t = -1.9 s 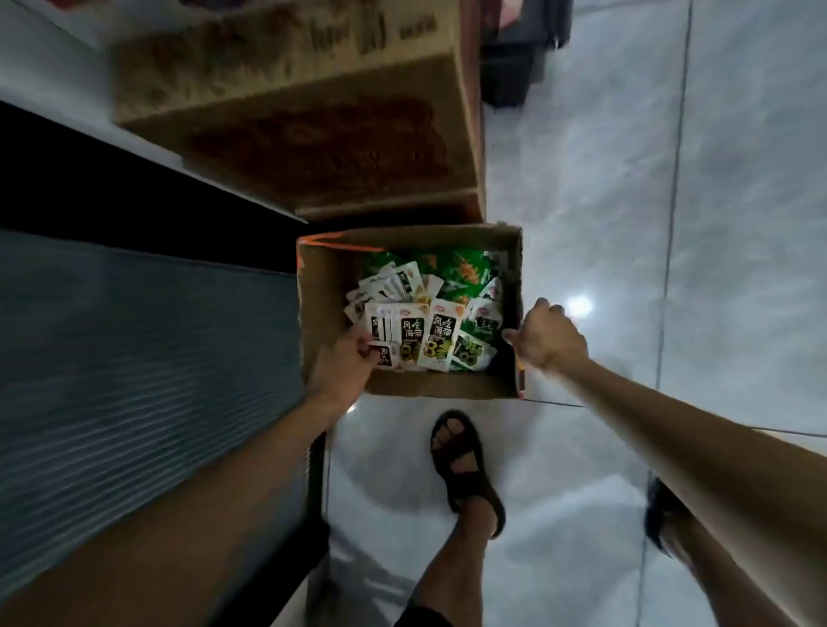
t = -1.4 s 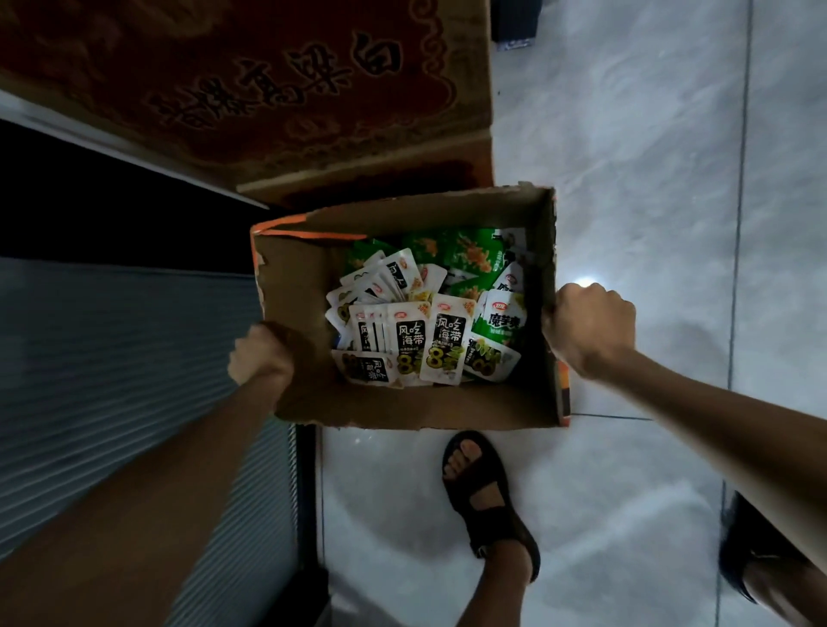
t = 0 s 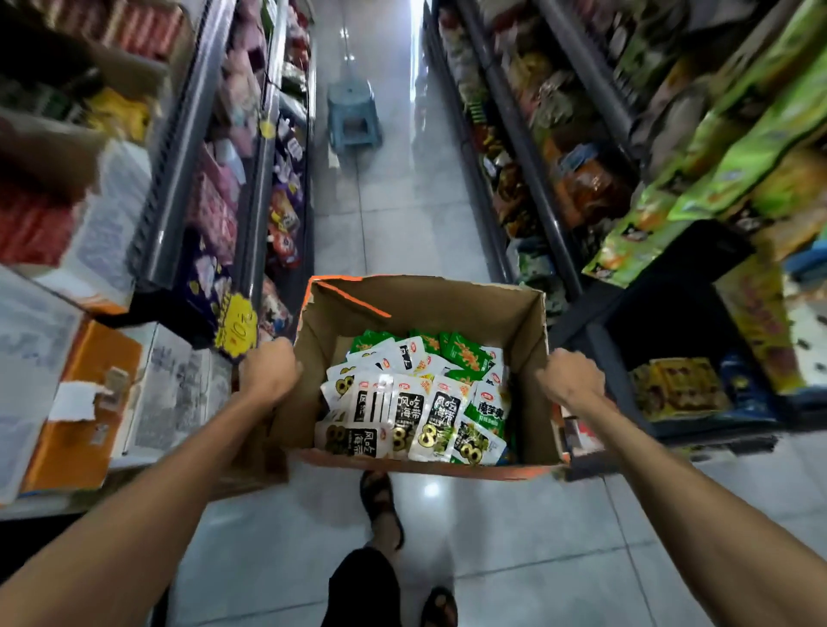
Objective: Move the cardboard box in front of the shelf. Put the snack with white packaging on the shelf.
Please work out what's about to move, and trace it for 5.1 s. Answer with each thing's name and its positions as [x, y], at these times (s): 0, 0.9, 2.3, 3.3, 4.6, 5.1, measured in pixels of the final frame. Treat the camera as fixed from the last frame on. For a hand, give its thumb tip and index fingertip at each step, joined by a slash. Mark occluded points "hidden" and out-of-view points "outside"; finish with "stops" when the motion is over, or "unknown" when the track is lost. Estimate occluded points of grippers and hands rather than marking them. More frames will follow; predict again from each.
open cardboard box with orange tape: [424, 378] [408, 117] [452, 29] [443, 23] [418, 124] [417, 131]
left hand: [295, 354]/[285, 354] [324, 45]/[317, 46] outside outside unknown
right hand: [546, 361]/[553, 360] [488, 84]/[489, 90] [481, 6]/[480, 17] outside/[448, 3] [430, 112]/[428, 116] [427, 118]/[427, 119]

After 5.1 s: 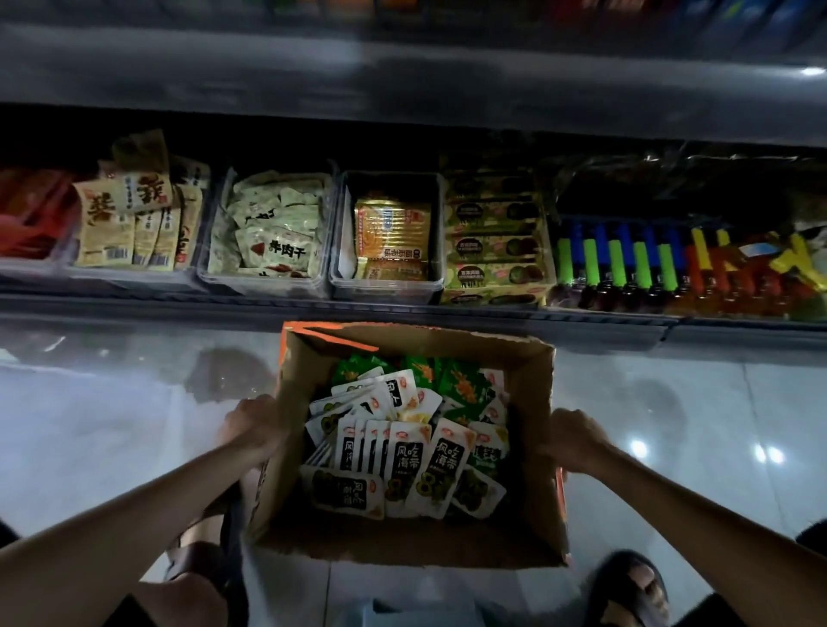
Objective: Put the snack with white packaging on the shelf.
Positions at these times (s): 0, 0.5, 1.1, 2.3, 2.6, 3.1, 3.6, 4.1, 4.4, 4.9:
bunch of white seaweed snack packets: [441, 468] [441, 468] [441, 468] [417, 469] [421, 473] [460, 358] [451, 218] [460, 170] [459, 155] [414, 92]
right hand: [538, 440]/[552, 446] [539, 418]/[543, 419] [459, 470]/[465, 436] [414, 436]/[417, 421] [418, 446]/[416, 431] [474, 315]/[491, 330] [510, 125]/[498, 140] [513, 60]/[529, 10] [486, 109]/outside [485, 28]/[460, 30]

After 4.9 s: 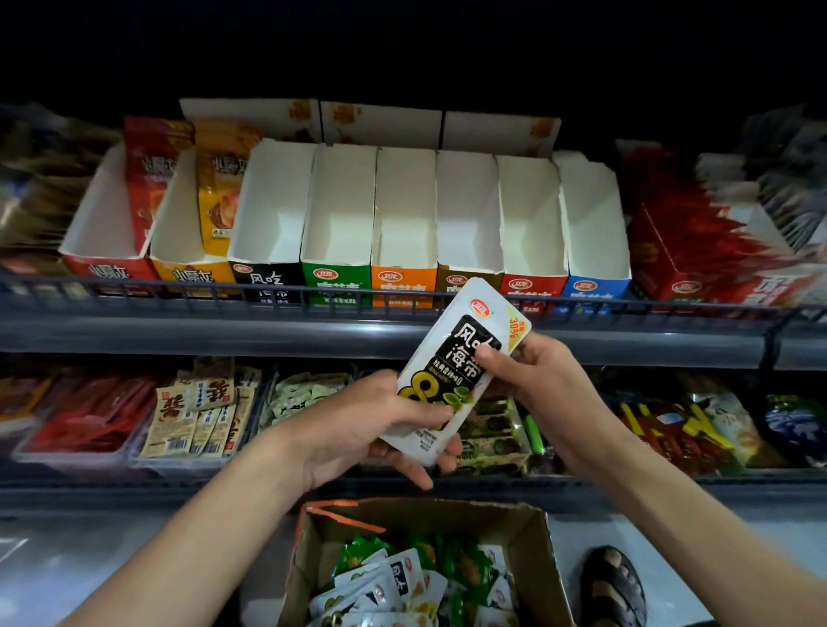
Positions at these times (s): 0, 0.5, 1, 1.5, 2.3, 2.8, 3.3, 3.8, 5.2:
bunch of white seaweed snack packets: [451, 371] [337, 256] [288, 129] [285, 187] [294, 184] [291, 192] stops
left hand: [450, 413]/[459, 413] [336, 302]/[357, 288] [255, 256]/[251, 245] [254, 260]/[245, 244] [260, 257]/[246, 244] [257, 279]/[248, 251] [308, 543]/[305, 518] [314, 593]/[294, 523] [317, 594]/[301, 518]
right hand: [478, 351]/[464, 342] [349, 240]/[346, 240] [301, 121]/[304, 111] [283, 169]/[300, 159] [304, 139]/[298, 112] [315, 225]/[315, 187] outside outside outside

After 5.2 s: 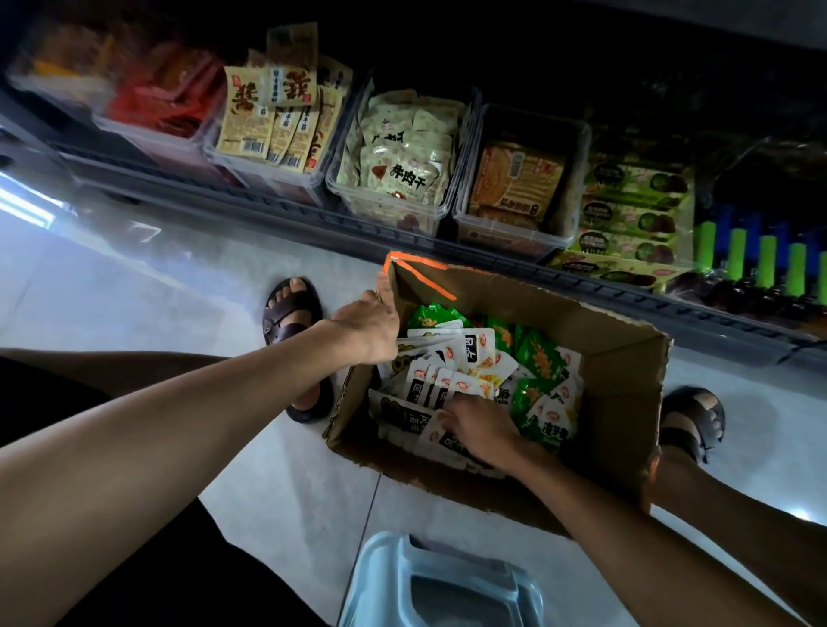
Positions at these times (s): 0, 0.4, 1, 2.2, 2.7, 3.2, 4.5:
bunch of white seaweed snack packets: [452, 440] [524, 320] [725, 167] [717, 176] [729, 143] [753, 101] outside
left hand: [393, 339]/[385, 268] [434, 299]/[463, 260] [647, 173]/[673, 197] [728, 233]/[719, 242] [650, 227]/[617, 224] [682, 191]/[644, 210] outside
right hand: [443, 414]/[447, 419] [542, 302]/[538, 312] outside/[802, 75] [818, 66]/outside outside outside unknown

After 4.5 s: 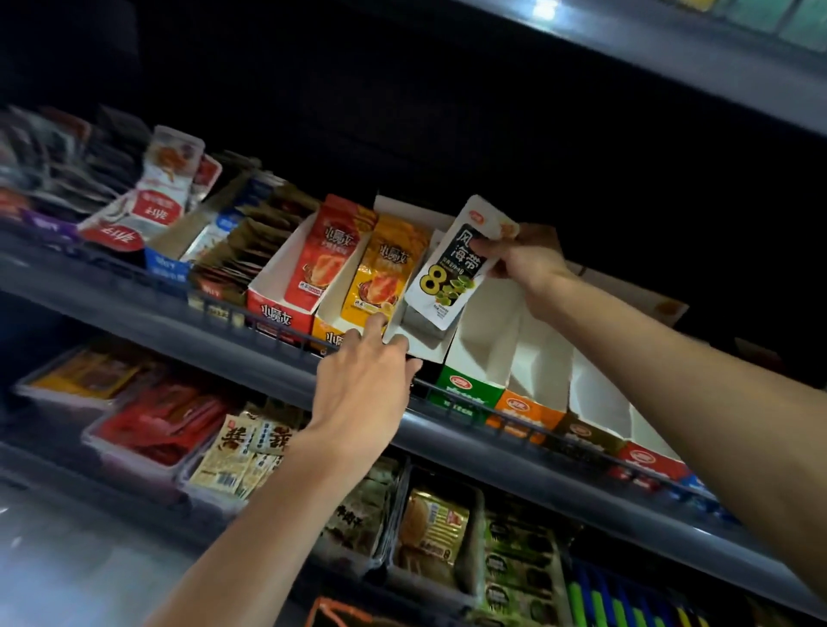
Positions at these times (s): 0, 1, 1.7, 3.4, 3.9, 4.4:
bunch of white seaweed snack packets: [459, 264] [434, 291] [442, 296] stops
left hand: [415, 354]/[397, 340] [418, 348]/[398, 340] [419, 361]/[403, 325] outside outside outside
right hand: [470, 245]/[483, 234] [449, 274]/[460, 226] [447, 294]/[469, 242] outside outside outside

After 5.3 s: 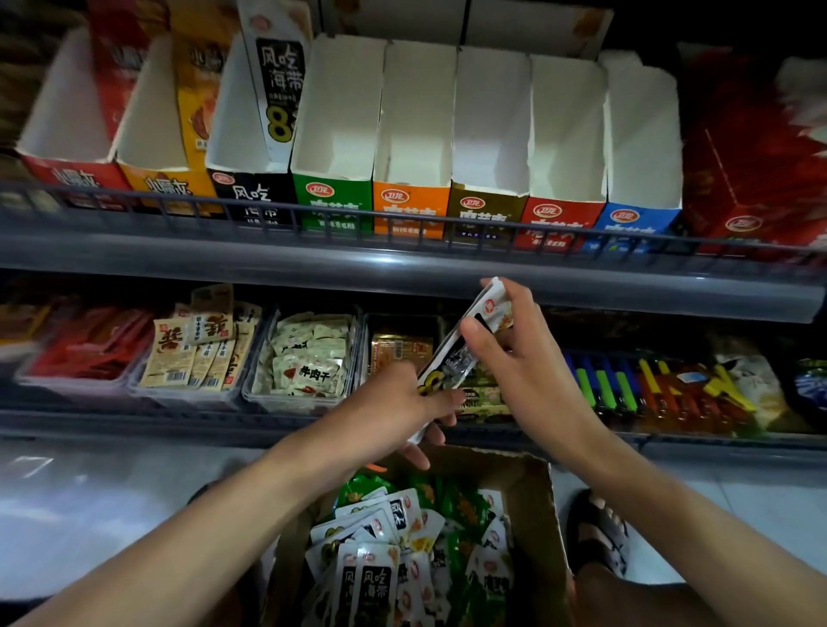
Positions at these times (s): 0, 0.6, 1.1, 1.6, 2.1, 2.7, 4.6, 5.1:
bunch of white seaweed snack packets: [460, 352] [447, 326] [318, 103] [276, 8] [273, 89] [278, 97] hidden hidden
left hand: [466, 394]/[456, 385] [455, 360]/[472, 372] [290, 154]/[319, 158] [269, 184]/[245, 157] [246, 170]/[245, 149] [250, 180]/[245, 146] unknown
right hand: [468, 321]/[475, 284] [482, 300]/[465, 293] [345, 77]/[342, 68] outside [280, 69]/[266, 13] [302, 62]/[279, 43] [389, 591]/[363, 550] unknown

